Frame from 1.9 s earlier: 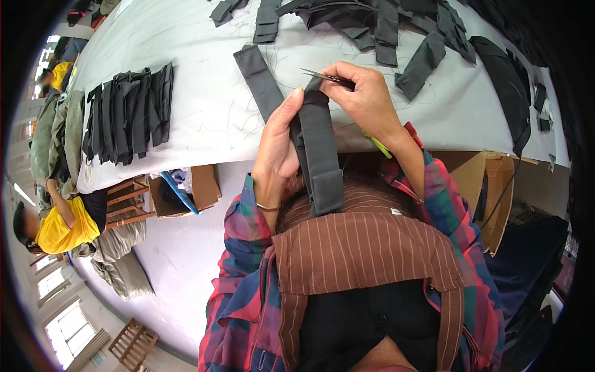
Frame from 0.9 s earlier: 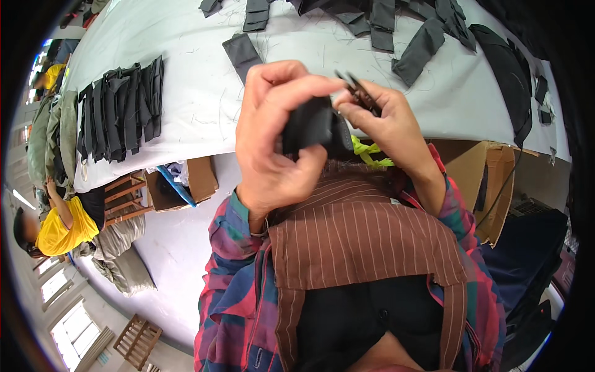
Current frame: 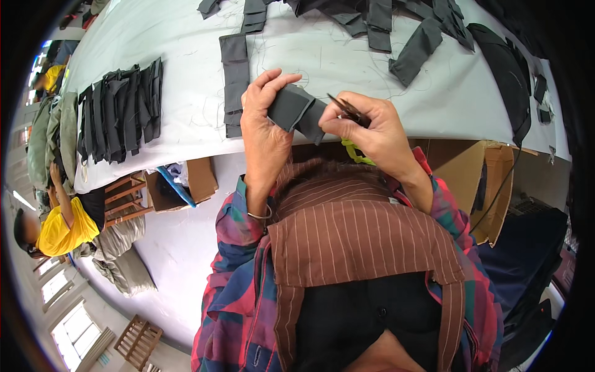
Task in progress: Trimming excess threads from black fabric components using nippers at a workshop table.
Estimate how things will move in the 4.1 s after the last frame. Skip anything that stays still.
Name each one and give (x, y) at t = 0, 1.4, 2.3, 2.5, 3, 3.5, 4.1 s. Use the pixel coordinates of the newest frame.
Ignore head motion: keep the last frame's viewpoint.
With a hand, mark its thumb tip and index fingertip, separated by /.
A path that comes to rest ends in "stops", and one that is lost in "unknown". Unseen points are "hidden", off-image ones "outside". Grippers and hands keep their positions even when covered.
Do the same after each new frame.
black fabric strip: (297, 112) (307, 131) (308, 130) (317, 138) (309, 120) (313, 118) (316, 109)
thread nippers with green ribbon: (351, 112) (347, 110) (360, 104) (335, 116) (357, 107) (346, 121) (349, 117)
left hand: (300, 100)/(296, 77) (333, 148)/(336, 132) (320, 140)/(315, 129) (333, 151)/(328, 135) (321, 130)/(323, 121) (321, 134)/(326, 121) (324, 128)/(324, 112)
right hand: (329, 125)/(330, 126) (322, 111)/(319, 102) (338, 106)/(335, 90) (334, 110)/(325, 100) (332, 109)/(337, 101) (341, 123)/(344, 114) (339, 118)/(339, 112)

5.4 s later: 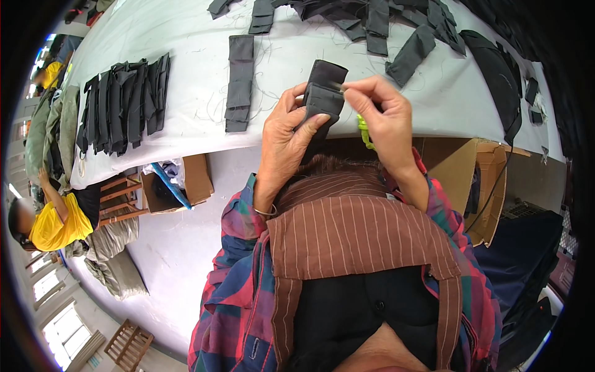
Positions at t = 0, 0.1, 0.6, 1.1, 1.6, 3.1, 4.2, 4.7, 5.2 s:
black fabric strip: (323, 100) (320, 100) (317, 98) (313, 105) (339, 113) (319, 106) (301, 100) (299, 91) (298, 88)
thread nippers with green ribbon: (358, 95) (360, 92) (337, 106) (367, 100) (382, 79) (381, 88) (362, 121) (357, 112) (358, 112)
left hand: (326, 118)/(328, 105) (323, 117)/(325, 105) (321, 117)/(325, 105) (307, 115)/(317, 108) (318, 165)/(311, 165) (309, 97)/(317, 85) (317, 106)/(305, 92) (313, 109)/(308, 97) (324, 113)/(312, 90)
right hand: (346, 96)/(345, 92) (350, 90)/(349, 86) (332, 108)/(339, 104) (340, 99)/(338, 92) (360, 80)/(362, 90) (365, 82)/(361, 78) (355, 119)/(359, 119) (355, 111)/(357, 109) (357, 113)/(365, 113)

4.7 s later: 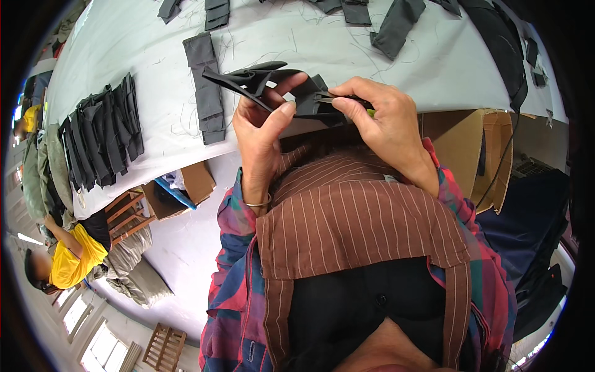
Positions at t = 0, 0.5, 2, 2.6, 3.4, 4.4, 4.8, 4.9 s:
black fabric strip: (270, 88) (268, 85) (265, 97) (272, 95) (268, 93) (288, 117) stops
thread nippers with green ribbon: (342, 100) (343, 101) (330, 107) (305, 104) (333, 73) (320, 52) (319, 57) (330, 50)
left hand: (289, 106)/(281, 92) (303, 109)/(285, 83) (291, 118)/(268, 97) (306, 121)/(280, 92) (271, 93)/(243, 74) (292, 118)/(279, 78) (293, 121)/(285, 82) (293, 121)/(286, 83)
right hand: (339, 99)/(341, 96) (342, 102)/(351, 100) (336, 111)/(335, 101) (322, 108)/(328, 104) (327, 79)/(323, 67) (322, 54)/(318, 46) stops

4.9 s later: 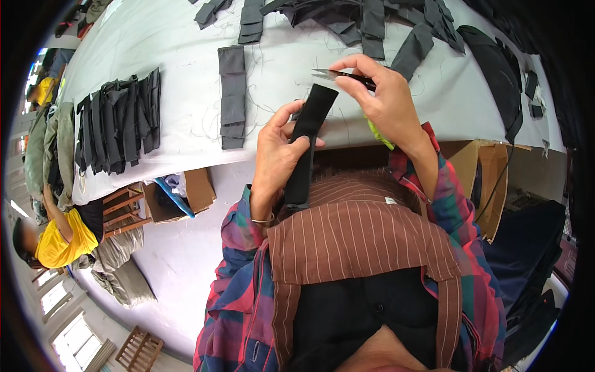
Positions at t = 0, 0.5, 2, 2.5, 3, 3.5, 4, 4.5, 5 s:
black fabric strip: (306, 135) (317, 142) (307, 145) (306, 155) (300, 155) (306, 158) (307, 161) (306, 157) (297, 159)
thread nippers with green ribbon: (350, 78) (345, 88) (339, 134) (340, 133) (336, 141) (316, 148) (315, 148) (333, 138) (339, 149)
left hand: (308, 139)/(306, 104) (318, 136)/(310, 107) (299, 121)/(304, 112) (299, 135)/(302, 137) (302, 159)/(291, 121) (310, 164)/(294, 122) (311, 165)/(294, 121) (308, 167)/(296, 122) (295, 166)/(288, 123)
right hand: (339, 82)/(340, 77) (332, 98)/(332, 101) (336, 137)/(337, 128) (336, 136)/(337, 129) (331, 143)/(327, 137) (314, 149)/(319, 145) (318, 150)/(318, 145) (321, 150)/(321, 142) (332, 150)/(332, 146)

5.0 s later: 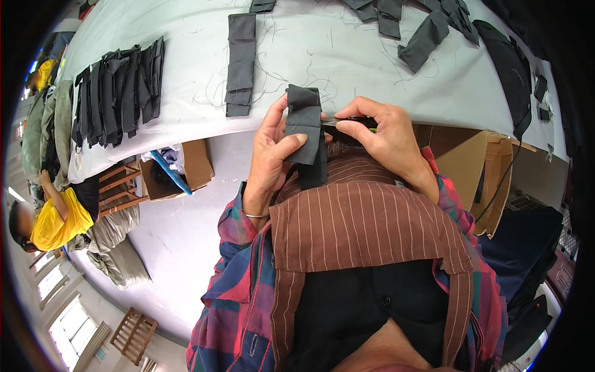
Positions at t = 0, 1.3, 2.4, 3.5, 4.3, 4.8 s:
black fabric strip: (305, 130) (312, 109) (317, 115) (289, 127) (274, 118) (267, 115)
thread nippers with green ribbon: (350, 122) (361, 92) (343, 95) (317, 100) (321, 87) (343, 67)
left hand: (303, 137)/(297, 93) (304, 86)/(314, 89) (299, 91)/(308, 102) (276, 109)/(286, 121) (255, 93)/(266, 110) (242, 90)/(252, 102)
right hand: (343, 122)/(343, 119) (335, 94)/(336, 82) (340, 101)/(348, 88) (318, 101)/(316, 95) (328, 94)/(322, 79) (325, 75)/(323, 62)

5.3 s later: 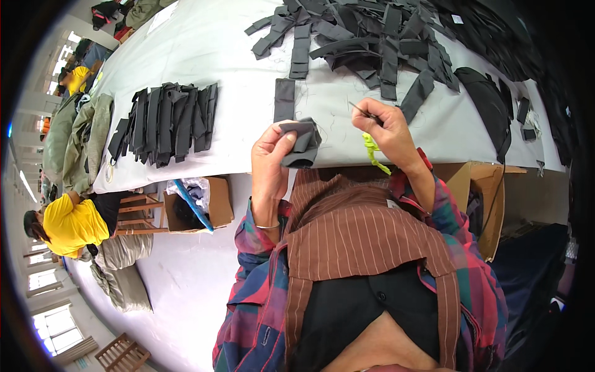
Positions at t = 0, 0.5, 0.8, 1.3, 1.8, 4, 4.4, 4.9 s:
black fabric strip: (302, 142) (316, 116) (322, 109) (317, 82) (328, 71) (335, 99) (344, 101) (334, 101)
thread nippers with green ribbon: (368, 114) (350, 104) (355, 78) (374, 74) (368, 94) (363, 103) (362, 129) (380, 118)
left hand: (292, 134)/(296, 126) (303, 100)/(314, 99) (309, 92)/(318, 91) (314, 106)/(308, 93) (330, 96)/(323, 83) (339, 129)/(328, 117) (334, 118)/(333, 109) (336, 114)/(333, 106)
right hand: (352, 122)/(357, 125) (340, 107)/(340, 105) (343, 87)/(343, 92) (364, 76)/(366, 67) (365, 90)/(360, 93) (350, 112)/(346, 108) (366, 127)/(359, 118) (366, 123)/(363, 111)

